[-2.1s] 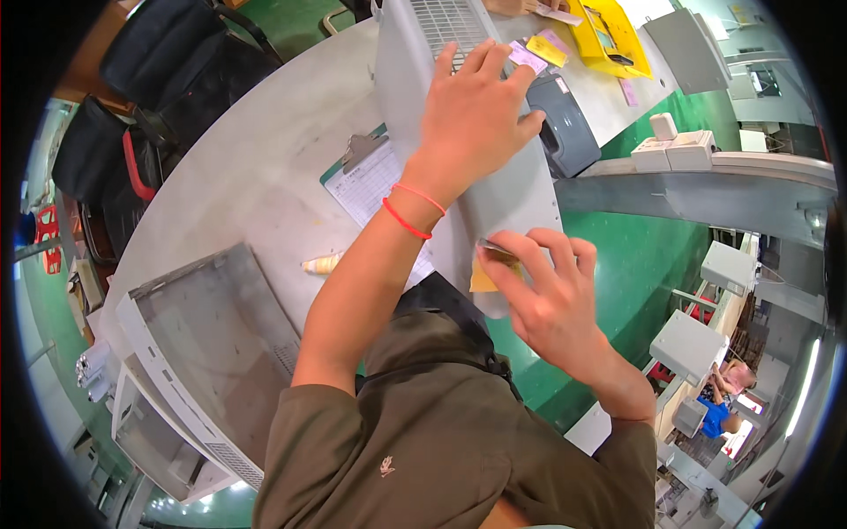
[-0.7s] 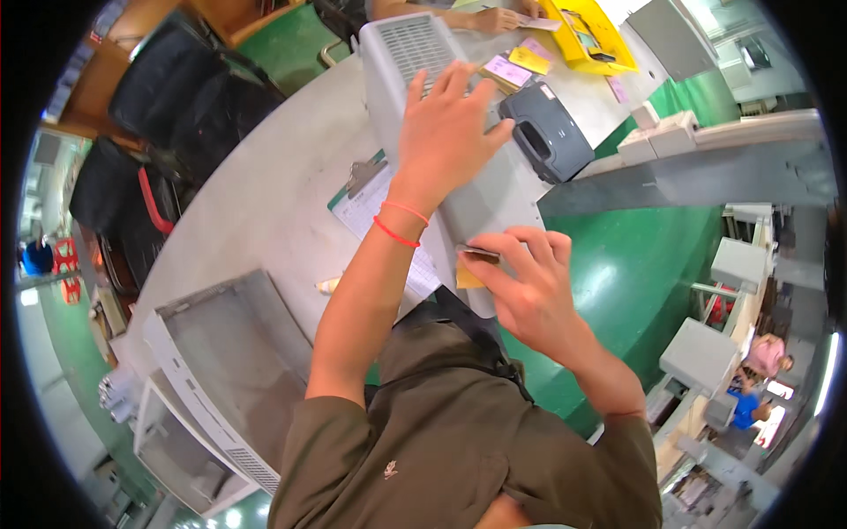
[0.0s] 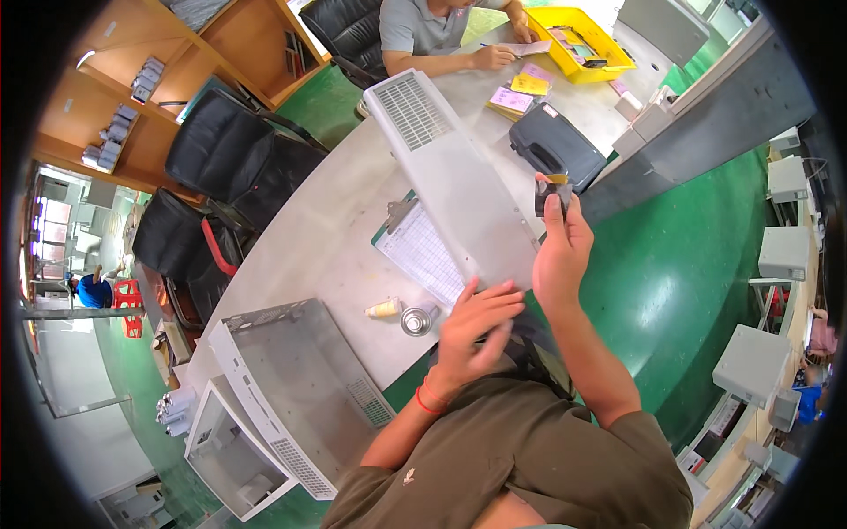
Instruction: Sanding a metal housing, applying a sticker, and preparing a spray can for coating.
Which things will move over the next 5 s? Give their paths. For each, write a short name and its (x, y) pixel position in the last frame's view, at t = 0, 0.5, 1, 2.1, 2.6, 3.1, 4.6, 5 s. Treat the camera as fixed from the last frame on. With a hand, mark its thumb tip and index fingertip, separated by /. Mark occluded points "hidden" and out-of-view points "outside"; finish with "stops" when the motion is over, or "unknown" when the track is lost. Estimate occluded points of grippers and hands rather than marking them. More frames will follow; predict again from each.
small folded yellow-brown sandpaper: (553, 190) (580, 208) (529, 216) hidden hidden hidden hidden hidden
white aerosol spray can: (418, 320) (418, 320) (418, 320) (428, 402) (411, 477) (458, 487) (600, 517) (610, 469)
left hand: (502, 316)/(507, 282) (447, 253)/(429, 242) (456, 303)/(430, 288) (469, 381)/(435, 369) (454, 464)/(425, 410) (481, 465)/(467, 411) (455, 371)/(434, 344) (449, 368)/(429, 343)
right hand: (552, 196)/(539, 178) (585, 207)/(570, 198) (525, 228)/(521, 218) (447, 385)/(457, 331) (443, 426)/(457, 371) (490, 434)/(512, 379) (652, 461)/(700, 424) (620, 425)/(655, 404)

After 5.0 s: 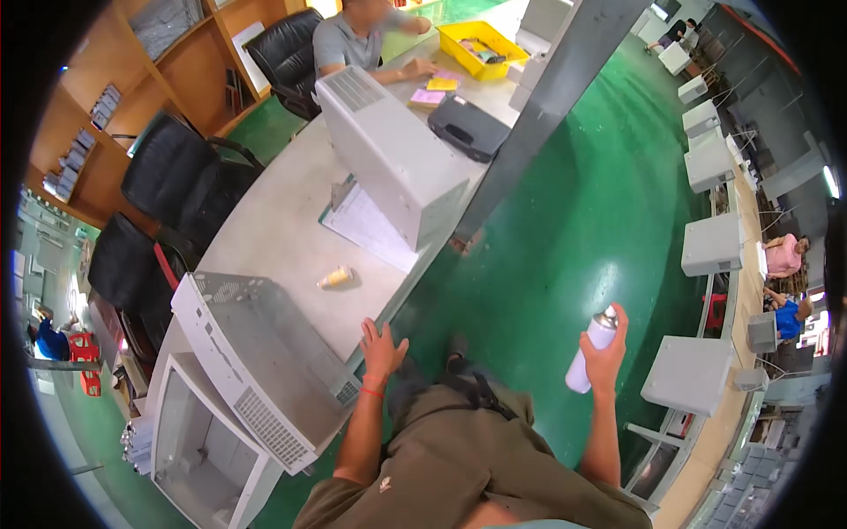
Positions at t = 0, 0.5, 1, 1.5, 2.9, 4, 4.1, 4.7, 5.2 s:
white aerosol spray can: (592, 352) (608, 358) (766, 371) (723, 407) (702, 305) (642, 501) (658, 490) (666, 457) (582, 459)
left hand: (408, 343)/(384, 323) (415, 347)/(397, 331) (426, 344)/(409, 335) (422, 345)/(406, 334) (396, 347)/(383, 336) (405, 346)/(394, 334) (404, 346)/(393, 333) (405, 349)/(392, 341) (409, 351)/(396, 344)
right hand: (588, 337)/(613, 305) (607, 341)/(629, 305) unknown

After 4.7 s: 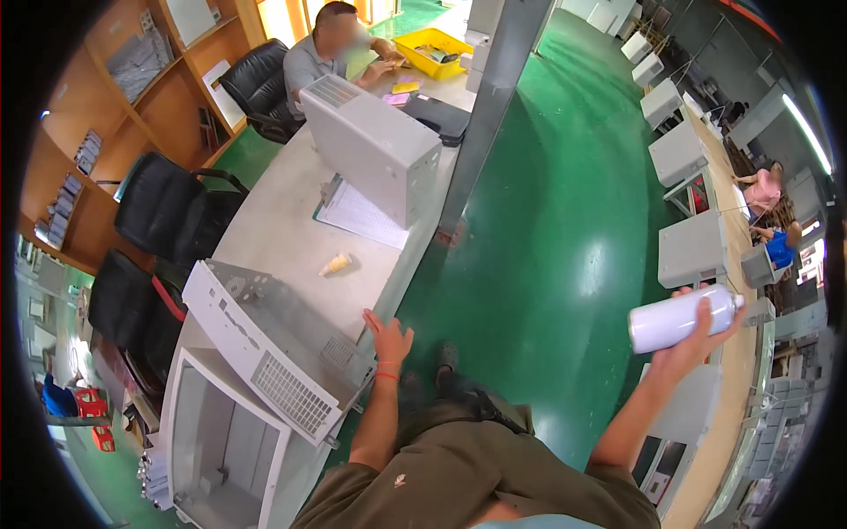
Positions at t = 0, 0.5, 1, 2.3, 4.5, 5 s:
white aerosol spray can: (683, 319) (610, 344) (639, 336) hidden hidden hidden
right hand: (678, 309)/(712, 292) (600, 330)/(619, 288) (613, 348)/(623, 288) unknown

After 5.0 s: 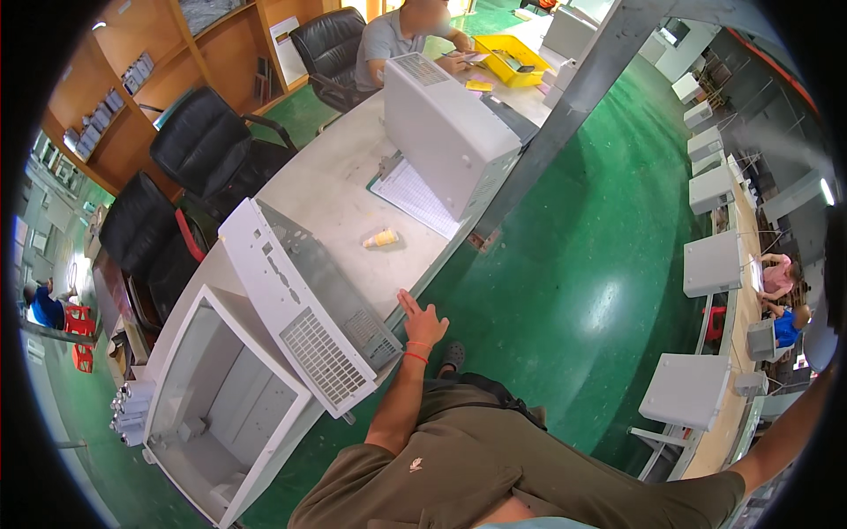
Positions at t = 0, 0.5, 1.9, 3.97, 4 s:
white aerosol spray can: hidden (801, 311) (560, 220) (723, 124) (723, 124)
left hand: (445, 321)/(432, 314) (443, 321)/(431, 315) (473, 287)/(462, 290) (471, 337)/(468, 343) (471, 337)/(469, 343)

